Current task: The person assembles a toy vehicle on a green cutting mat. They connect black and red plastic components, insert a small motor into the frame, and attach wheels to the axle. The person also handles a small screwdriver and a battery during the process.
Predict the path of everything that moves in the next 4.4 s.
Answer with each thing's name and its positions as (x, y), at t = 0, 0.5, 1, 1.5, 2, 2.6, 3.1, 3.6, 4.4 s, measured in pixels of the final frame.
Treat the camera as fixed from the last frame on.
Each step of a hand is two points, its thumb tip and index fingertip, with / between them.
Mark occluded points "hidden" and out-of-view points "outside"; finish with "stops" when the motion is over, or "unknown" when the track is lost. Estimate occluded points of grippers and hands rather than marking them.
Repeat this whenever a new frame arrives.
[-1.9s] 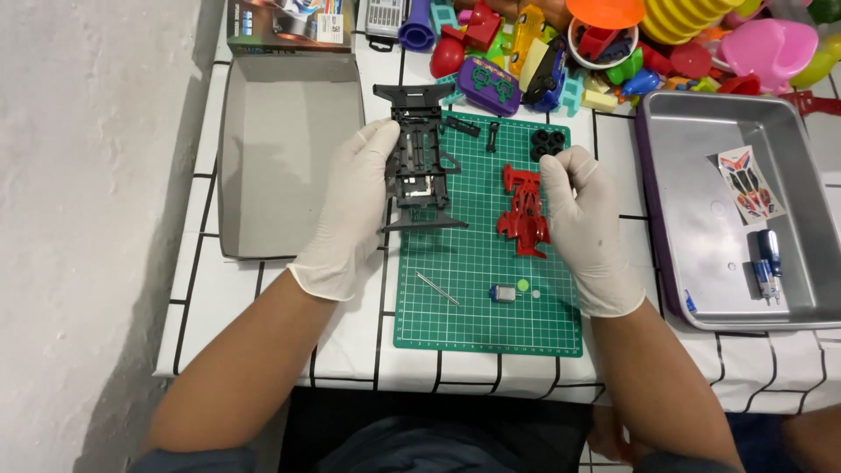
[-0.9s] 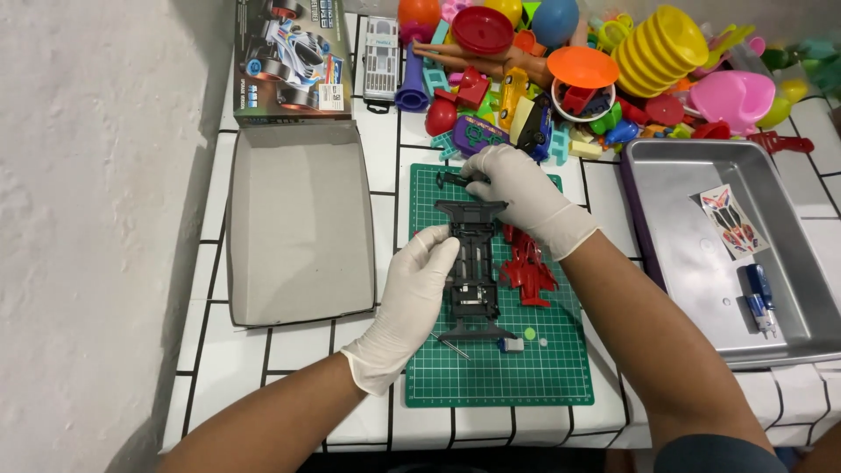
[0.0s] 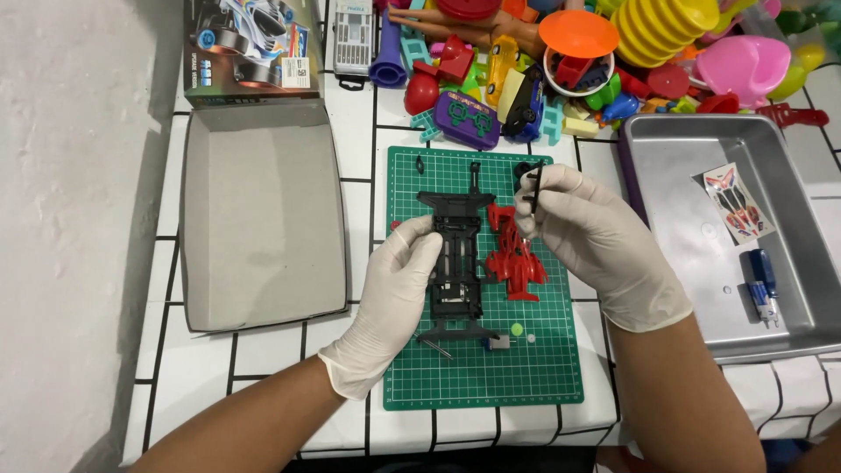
black plastic gear cover: (536, 189) (531, 191) (469, 224) (488, 202) (456, 219) (446, 219) (440, 217) (439, 218) (436, 224)
left hand: (444, 234)/(449, 217) (442, 238)/(448, 217) (441, 240)/(451, 224) (437, 241)/(447, 221) (436, 240)/(447, 220) (435, 236)/(448, 219) (432, 229)/(442, 225) (429, 224)/(439, 230) (427, 229)/(441, 235)
right hand: (542, 199)/(531, 187) (534, 207)/(513, 196) (496, 226)/(496, 215) (509, 223)/(500, 195) (483, 229)/(479, 210) (474, 231)/(469, 211) (465, 235)/(464, 216) (466, 235)/(464, 218) (463, 241)/(462, 227)

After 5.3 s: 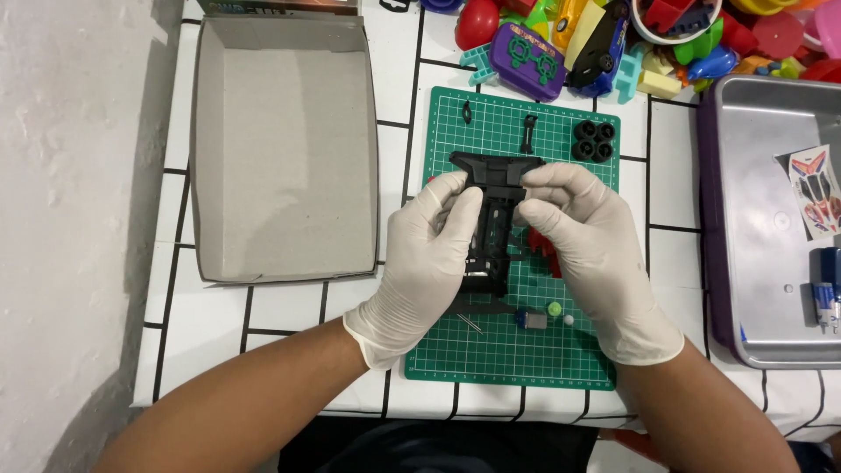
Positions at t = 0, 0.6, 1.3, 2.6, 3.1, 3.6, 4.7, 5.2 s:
black toy car chassis: (491, 236) (493, 239) (494, 239) (504, 239) (515, 232) (500, 234) (512, 242) (443, 178)
black plastic gear cover: (498, 191) (502, 199) (504, 199) (514, 204) (515, 216) (504, 183) (526, 192) (440, 115)
left hand: (477, 194)/(486, 191) (481, 203)/(490, 193) (485, 195)/(493, 207) (489, 209)/(490, 184) (485, 219)/(491, 188) (480, 195)/(477, 170) (505, 202)/(531, 177) (405, 130)/(465, 124)
right hand: (522, 204)/(527, 181) (522, 209)/(527, 201) (522, 212)/(527, 203) (525, 219)/(524, 203) (535, 239)/(545, 204) (568, 196)/(608, 132) (533, 210)/(535, 174) (562, 181)/(554, 175)

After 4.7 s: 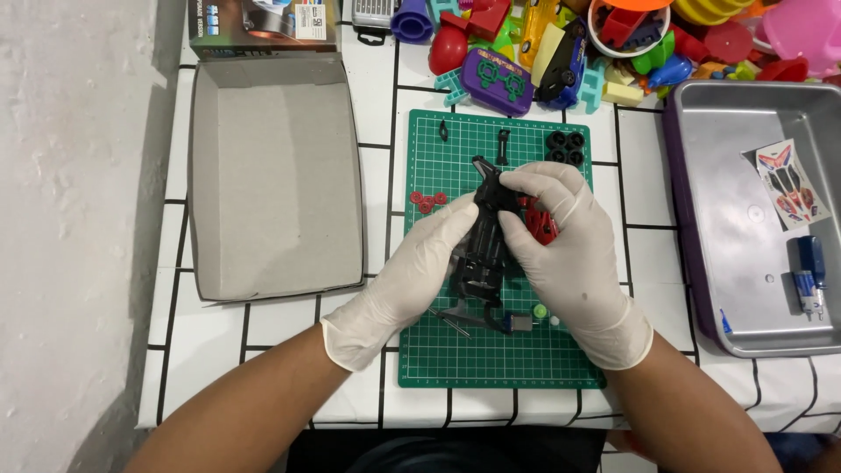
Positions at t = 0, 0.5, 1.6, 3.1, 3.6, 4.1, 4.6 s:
black toy car chassis: (485, 244) (418, 188) (450, 209) (472, 237) stops
black plastic gear cover: (497, 198) (415, 131) (453, 161) (474, 195) stops
small silver and blue motor: (518, 322) (518, 322) (518, 322) (518, 322) (549, 322) (587, 317) (579, 315)
left hand: (475, 207)/(502, 184) (379, 148)/(435, 139) (414, 167)/(474, 173) (463, 258)/(463, 197) (531, 292)/(558, 257) (559, 331)/(557, 306) (571, 310)/(557, 298)
right hand: (506, 215)/(504, 181) (527, 185)/(519, 180) (561, 177)/(556, 184) (540, 308)/(528, 289) (550, 334)/(548, 292) (567, 328)/(581, 304) (560, 325)/(576, 307)

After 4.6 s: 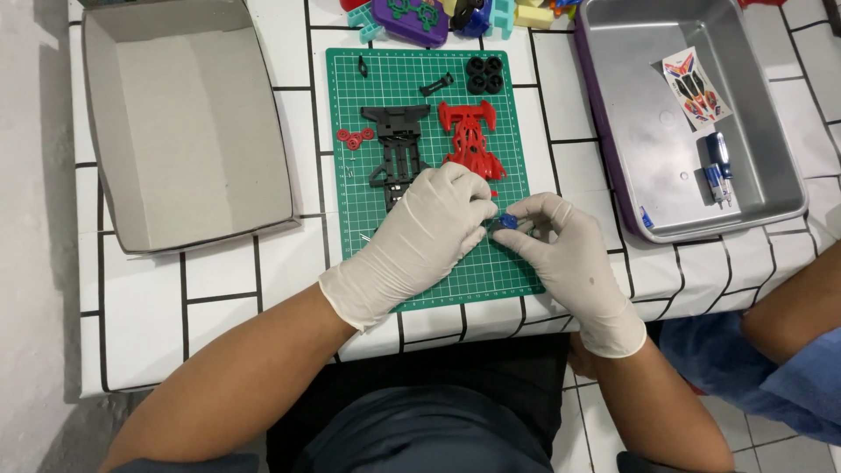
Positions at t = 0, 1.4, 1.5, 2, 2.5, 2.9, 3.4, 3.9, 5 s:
small silver and blue motor: (509, 223) (500, 220) (499, 221) (498, 223) (500, 225) (497, 229) (493, 193) (453, 149) (403, 182)
left hand: (501, 220)/(487, 211) (500, 237)/(490, 215) (504, 228)/(491, 210) (509, 226)/(491, 206) (522, 242)/(494, 210) (518, 243)/(494, 215) (505, 217)/(499, 198) (414, 173)/(404, 112) (386, 200)/(357, 161)
right hand: (493, 237)/(507, 219) (499, 212)/(499, 216) (501, 215)/(502, 219) (503, 221)/(506, 229) (499, 226)/(501, 228) (498, 229)/(502, 232) (535, 196)/(505, 203) (466, 155)/(439, 145) (406, 191)/(396, 170)

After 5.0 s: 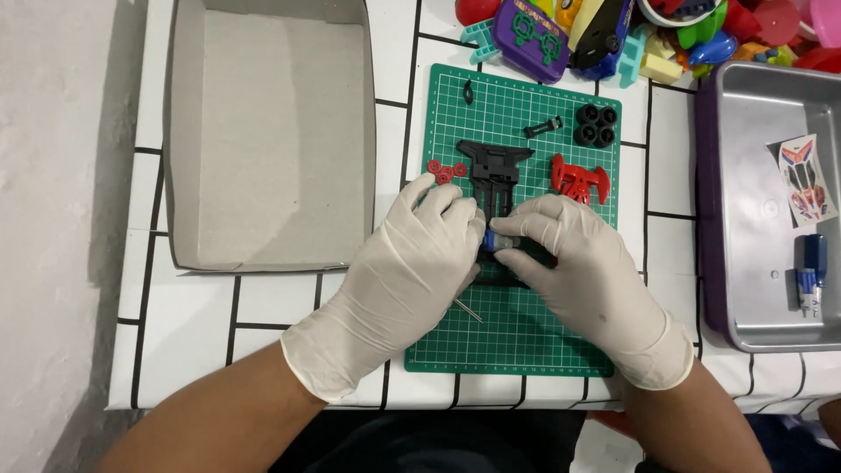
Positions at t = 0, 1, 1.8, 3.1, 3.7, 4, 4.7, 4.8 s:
left hand: (476, 257)/(458, 213) (474, 257)/(450, 232) (471, 260)/(454, 226) (487, 256)/(485, 213) (491, 252)/(486, 208) (486, 259)/(482, 215) (487, 198)/(466, 229) (497, 159)/(430, 217)
right hand: (499, 252)/(493, 226) (495, 249)/(495, 234) (495, 245)/(506, 250) (505, 190)/(499, 165) (508, 184)/(498, 165) (512, 183)/(498, 162) (671, 107)/(651, 142) (667, 109)/(649, 146)

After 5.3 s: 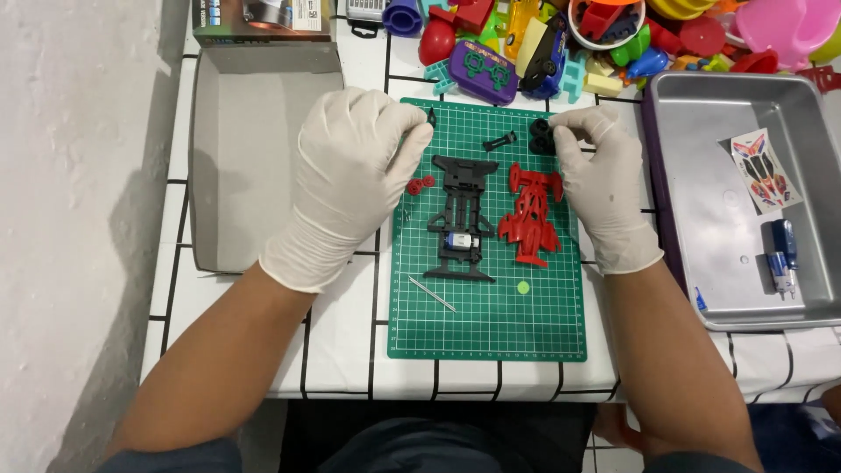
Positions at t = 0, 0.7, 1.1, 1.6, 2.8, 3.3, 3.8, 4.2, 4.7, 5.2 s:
thin metal axle: (431, 293) (431, 293) (431, 293) hidden hidden hidden (475, 187) (467, 178) (477, 185) (479, 192)
black toy wheel: (539, 143) (539, 143) (539, 143) (539, 143) (539, 143) (539, 143) (537, 143) (531, 140) (493, 185) (492, 191)
left hand: (421, 116)/(408, 134) (416, 139)/(417, 137) (419, 140)/(419, 139) (454, 293)/(447, 298) (435, 280)/(434, 301) (460, 278)/(449, 280) (464, 181)/(470, 181) (458, 174)/(473, 171) (468, 184)/(478, 178) (470, 185)/(478, 185)
right hand: (564, 129)/(551, 125) (575, 137)/(556, 123) (542, 148)/(544, 130) (531, 148)/(545, 134) (540, 144)/(544, 136) (550, 140)/(552, 129) (529, 149)/(547, 136) (525, 153)/(532, 123) (492, 198)/(485, 166) (491, 208)/(485, 172)

